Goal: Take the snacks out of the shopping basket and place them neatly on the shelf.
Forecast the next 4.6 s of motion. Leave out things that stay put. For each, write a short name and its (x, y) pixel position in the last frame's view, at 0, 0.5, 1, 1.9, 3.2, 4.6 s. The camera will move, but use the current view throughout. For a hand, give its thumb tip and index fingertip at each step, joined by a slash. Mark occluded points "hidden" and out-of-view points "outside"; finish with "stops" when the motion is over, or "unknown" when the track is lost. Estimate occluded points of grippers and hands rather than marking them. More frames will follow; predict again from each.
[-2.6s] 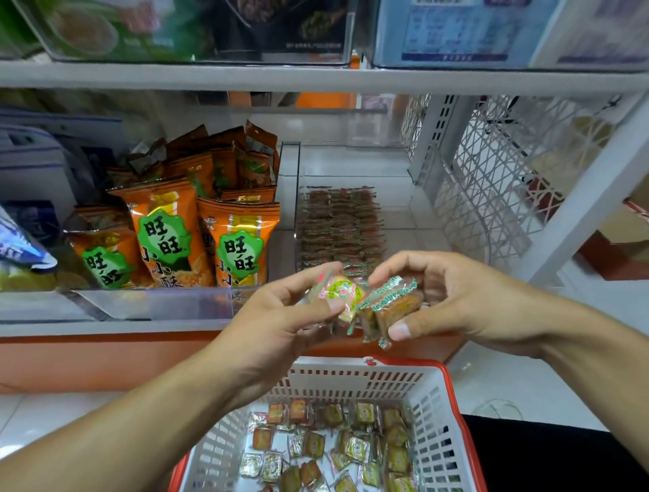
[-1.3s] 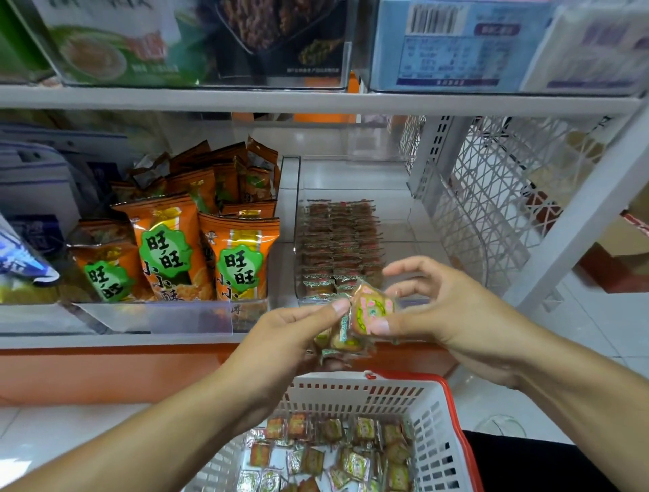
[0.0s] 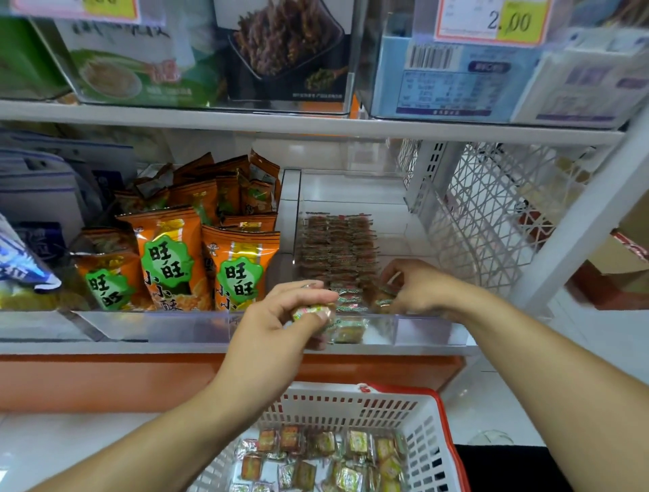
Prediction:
bunch of clear-wrapped square snacks: (313, 314) (312, 311) (324, 303) (366, 288) (376, 304) hidden
left hand: (322, 311)/(339, 300) (313, 305)/(332, 277) (336, 316)/(304, 259) (330, 303)/(327, 270) (351, 369)/(359, 314) outside
right hand: (388, 310)/(381, 285) (381, 308)/(381, 270) (323, 328)/(319, 280) (373, 312)/(364, 273) (372, 296)/(396, 298) outside

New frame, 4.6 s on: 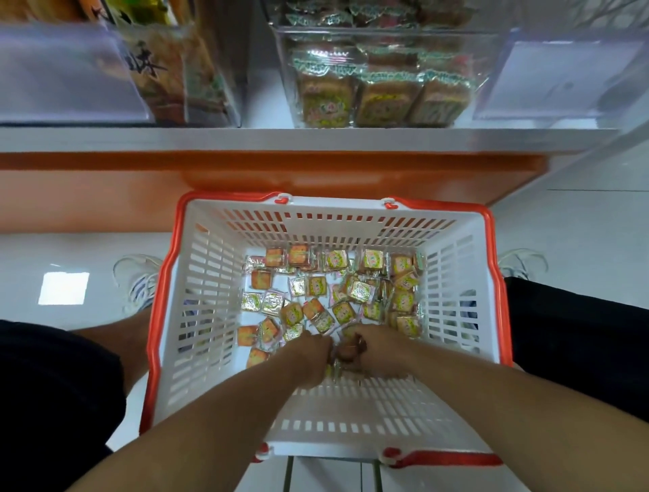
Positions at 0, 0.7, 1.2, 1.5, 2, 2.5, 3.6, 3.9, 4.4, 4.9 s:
bunch of clear-wrapped square snacks: (350, 348) (348, 333) (381, 218) (409, 19) outside outside (461, 12) (459, 2) (454, 24) (462, 28)
bunch of clear-wrapped square snacks: (331, 363) (339, 354) (332, 279) (341, 155) (312, 125) (387, 93) (348, 97) (349, 98) (350, 96) (352, 90)
left hand: (315, 365)/(321, 357) (334, 357)/(338, 350) (351, 259)/(371, 273) outside/(451, 95) outside/(437, 33) outside/(437, 75) outside/(379, 4) outside/(378, 5) outside outside/(381, 16)
right hand: (347, 365)/(349, 352) (347, 349)/(340, 339) (377, 247)/(361, 233) (455, 67)/outside outside outside outside/(435, 18) outside (462, 26)/(457, 25) outside/(454, 38)

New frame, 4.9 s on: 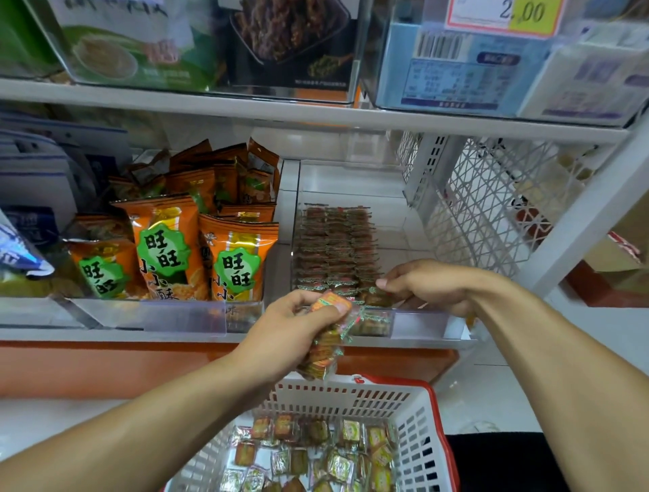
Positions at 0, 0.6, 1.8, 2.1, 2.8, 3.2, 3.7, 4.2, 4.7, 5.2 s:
bunch of clear-wrapped square snacks: (327, 335) (327, 336) (330, 300) (328, 290) (336, 279) (337, 310) (345, 280) (337, 276) (336, 266) (338, 268)
clear-wrapped square snack: hidden hidden hidden hidden hidden hidden hidden (293, 339) (304, 334) (322, 337)
left hand: (344, 303)/(338, 306) (343, 304)/(338, 305) (356, 332)/(339, 275) (337, 330)/(328, 263) (341, 326)/(321, 244) (340, 345)/(329, 242) (324, 306)/(309, 296) (305, 302)/(313, 268) (319, 289)/(331, 266) (335, 274)/(346, 261)
right hand: (375, 286)/(376, 297) (365, 295)/(388, 294) (344, 274)/(339, 286) (347, 274)/(352, 258) (363, 278)/(346, 236) (356, 321)/(336, 302) (367, 286)/(335, 285) (358, 277)/(332, 266) (354, 267)/(328, 262) (353, 279)/(328, 267)

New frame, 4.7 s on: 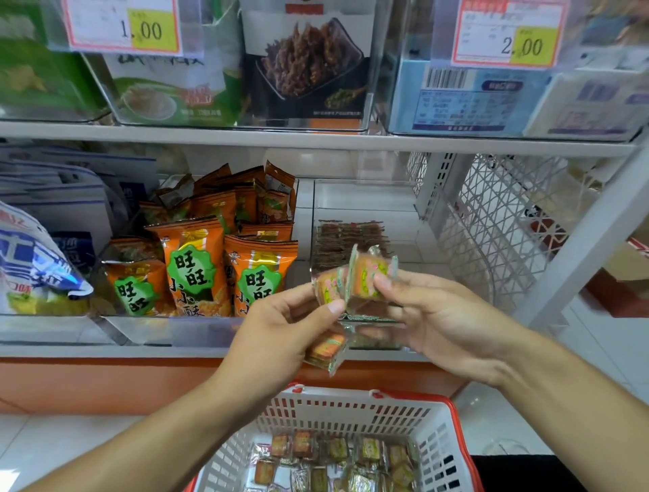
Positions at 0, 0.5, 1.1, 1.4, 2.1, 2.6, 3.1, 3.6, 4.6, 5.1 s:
bunch of clear-wrapped square snacks: (355, 281) (357, 283) (362, 286) (362, 301) (393, 243) (393, 237) hidden hidden hidden hidden
clear-wrapped square snack: (327, 347) (344, 350) (350, 361) (351, 368) (381, 325) (381, 331) (361, 307) (373, 288) (400, 250) hidden
left hand: (340, 304)/(350, 282) (354, 289)/(363, 276) (335, 272)/(366, 271) (342, 279)/(368, 281) (379, 277)/(377, 269) (368, 276)/(375, 274) (340, 260)/(340, 266) (353, 284)/(355, 277) (387, 352)/(394, 301) (368, 341)/(367, 291)
right hand: (372, 282)/(346, 277) (372, 294)/(346, 283) (362, 302)/(345, 266) (365, 321)/(358, 275) (400, 247)/(399, 235) (394, 244)/(414, 219) (366, 302)/(349, 304) (398, 287)/(383, 268) (400, 247)/(415, 236) (406, 272)/(405, 275)

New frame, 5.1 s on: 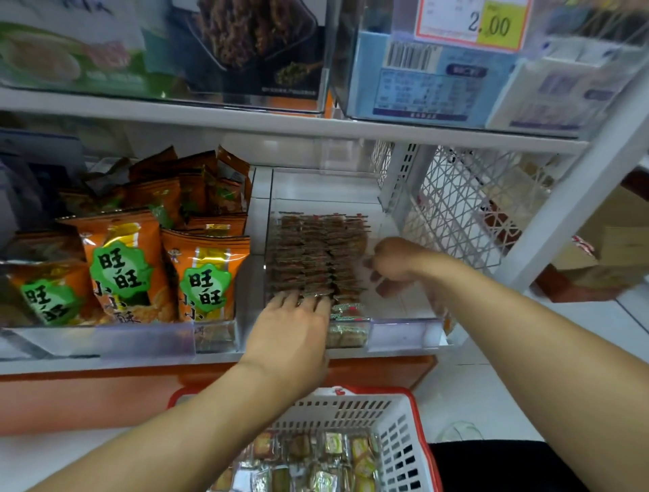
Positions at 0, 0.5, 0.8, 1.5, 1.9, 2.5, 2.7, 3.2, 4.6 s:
bunch of clear-wrapped square snacks: hidden hidden outside outside outside outside outside outside (366, 364)
bunch of clear-wrapped square snacks: hidden hidden outside outside outside outside outside outside (312, 364)
left hand: (328, 341)/(328, 288) (336, 345)/(320, 311) (329, 361)/(333, 288) outside outside outside outside outside (336, 362)/(324, 326)
right hand: (368, 267)/(367, 270) (357, 310)/(354, 296) (361, 283)/(351, 276) outside outside outside outside outside (342, 357)/(340, 327)

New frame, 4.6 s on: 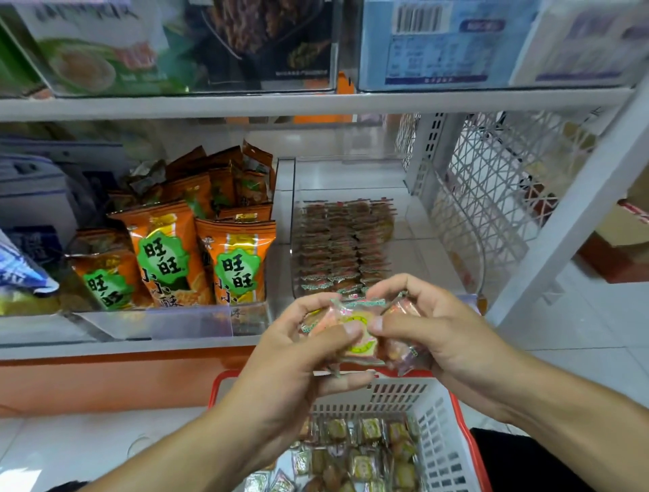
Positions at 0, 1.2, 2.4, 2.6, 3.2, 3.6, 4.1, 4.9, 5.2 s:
bunch of clear-wrapped square snacks: (390, 333) (391, 303) (371, 352) (385, 327) (356, 372) (361, 373) (399, 227) (387, 230) hidden
bunch of clear-wrapped square snacks: (335, 330) (345, 344) (322, 360) (323, 364) (325, 355) (326, 305) (350, 247) (346, 245) (342, 257)
left hand: (361, 333)/(350, 303) (353, 324)/(353, 307) (359, 343)/(344, 322) (321, 331)/(343, 309) (317, 325)/(333, 310) (314, 287)/(324, 276) (375, 260)/(382, 254) (368, 261)/(376, 261) (369, 276)/(380, 278)
right hand: (368, 330)/(365, 302) (393, 334)/(376, 273) (359, 366)/(353, 326) (381, 335)/(380, 294) (352, 384)/(328, 340) (366, 401)/(339, 321) (385, 242)/(400, 225) (389, 242)/(405, 212) (338, 199)/(332, 216)

